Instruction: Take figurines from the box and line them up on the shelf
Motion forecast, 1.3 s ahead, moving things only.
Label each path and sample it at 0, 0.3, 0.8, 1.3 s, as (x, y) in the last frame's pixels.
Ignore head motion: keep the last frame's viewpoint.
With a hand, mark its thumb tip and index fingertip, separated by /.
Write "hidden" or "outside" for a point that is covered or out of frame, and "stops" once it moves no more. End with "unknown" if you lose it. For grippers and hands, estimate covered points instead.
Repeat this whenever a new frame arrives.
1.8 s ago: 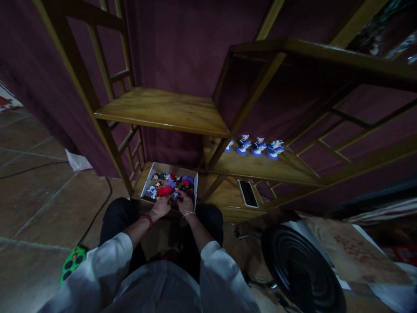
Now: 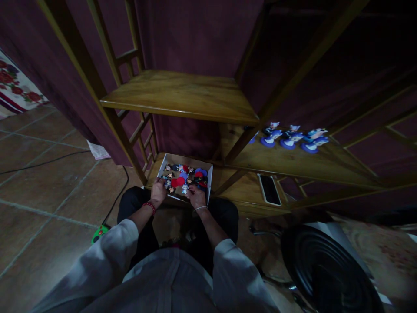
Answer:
left hand: (163, 186)/(166, 182) (163, 185)/(167, 182) (166, 185)/(169, 183) (175, 190)/(180, 190)

